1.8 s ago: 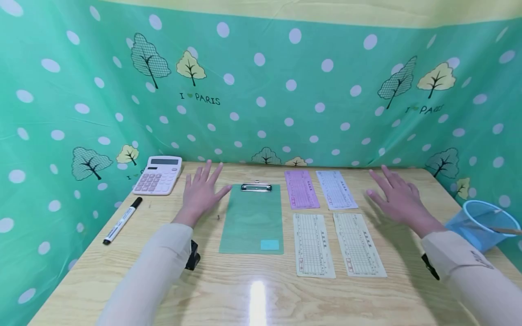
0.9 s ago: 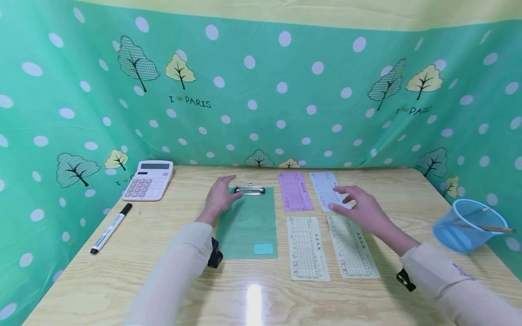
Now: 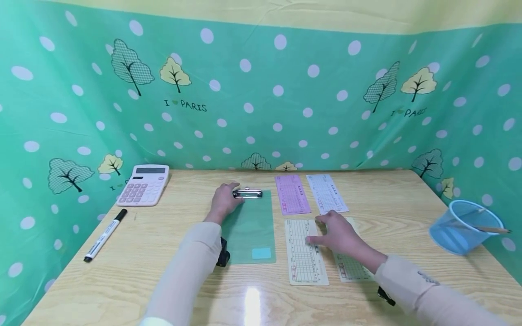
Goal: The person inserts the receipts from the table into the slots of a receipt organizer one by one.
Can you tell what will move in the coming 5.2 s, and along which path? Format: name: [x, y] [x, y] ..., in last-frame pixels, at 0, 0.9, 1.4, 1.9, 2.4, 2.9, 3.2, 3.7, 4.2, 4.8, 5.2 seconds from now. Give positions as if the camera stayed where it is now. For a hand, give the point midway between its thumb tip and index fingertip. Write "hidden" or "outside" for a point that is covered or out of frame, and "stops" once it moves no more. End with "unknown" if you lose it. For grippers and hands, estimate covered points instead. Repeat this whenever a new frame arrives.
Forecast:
cream paper receipt: [306, 251] [307, 253] [308, 253] [307, 253] [308, 254] [308, 253] [309, 252] [313, 247] [307, 221] [313, 225] [312, 228]
left hand: [236, 192] [241, 196] stops
right hand: [309, 231] [306, 239] [306, 238] [307, 238] [306, 238] [307, 236] [310, 233] [318, 239] [317, 216] [313, 213] [314, 217]

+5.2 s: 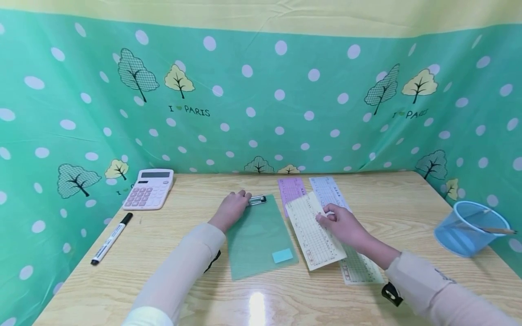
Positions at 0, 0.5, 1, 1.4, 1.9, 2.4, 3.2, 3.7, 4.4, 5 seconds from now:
cream paper receipt: [315, 230] [317, 228] [320, 232] [322, 232] [322, 233] [320, 232] [323, 233] [325, 234] [322, 237] [310, 239]
right hand: [317, 219] [319, 218] [322, 220] [323, 220] [322, 221] [322, 221] [325, 221] [325, 220] [322, 224] [307, 226]

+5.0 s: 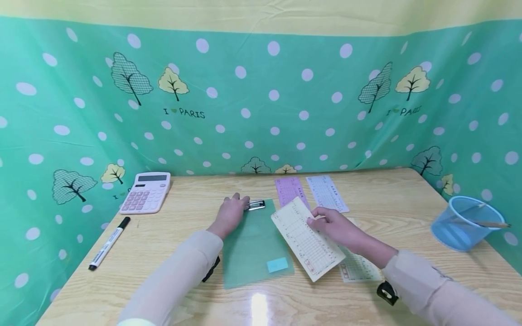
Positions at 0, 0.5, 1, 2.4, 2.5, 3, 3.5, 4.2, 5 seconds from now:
cream paper receipt: [307, 238] [287, 251] [277, 262] [270, 257] [268, 254] [265, 252] [264, 252] [261, 249] [259, 245]
right hand: [304, 225] [281, 236] [272, 248] [270, 245] [267, 245] [266, 243] [267, 243] [265, 239] [266, 236]

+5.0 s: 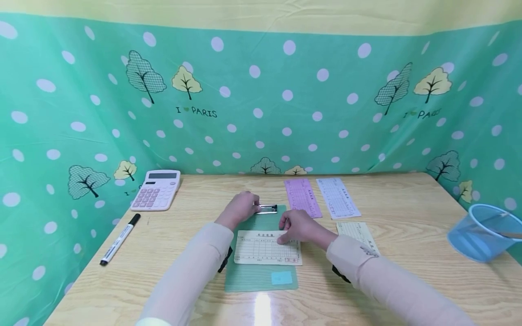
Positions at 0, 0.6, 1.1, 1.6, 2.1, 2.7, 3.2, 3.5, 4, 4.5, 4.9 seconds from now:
cream paper receipt: [268, 247] [267, 247] [265, 242] [264, 235] [263, 227] [262, 223] [262, 218] stops
right hand: [276, 238] [275, 236] [276, 233] [275, 226] [273, 220] [273, 214] [272, 211] [272, 210] [271, 211] [271, 230] [272, 229]

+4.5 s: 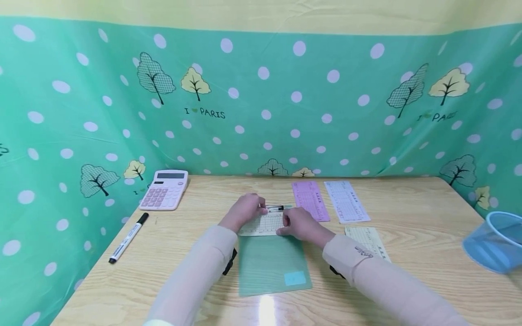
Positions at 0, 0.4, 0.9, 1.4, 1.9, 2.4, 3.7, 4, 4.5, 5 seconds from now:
cream paper receipt: [368, 243] [368, 243] [368, 243] [368, 243] [368, 243] [368, 243] [368, 243] [368, 243] [390, 263] [390, 264]
right hand: [278, 232] [278, 231] [280, 230] [280, 230] [278, 228] [280, 229] [366, 230] [378, 239] [376, 247] [376, 255]

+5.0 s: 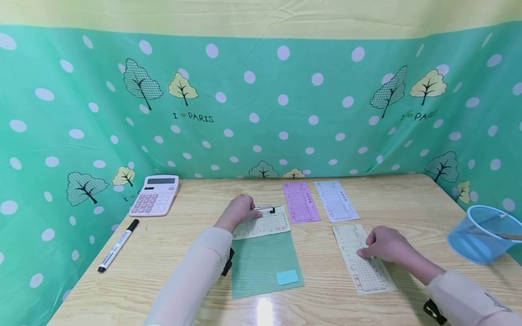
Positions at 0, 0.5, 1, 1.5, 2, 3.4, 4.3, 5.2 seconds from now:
cream paper receipt: [363, 258] [364, 259] [363, 260] [363, 257] [356, 261] [359, 266] [286, 253] [254, 245]
right hand: [365, 252] [364, 244] [372, 251] [377, 260] [373, 261] [374, 260] [317, 223] [276, 224]

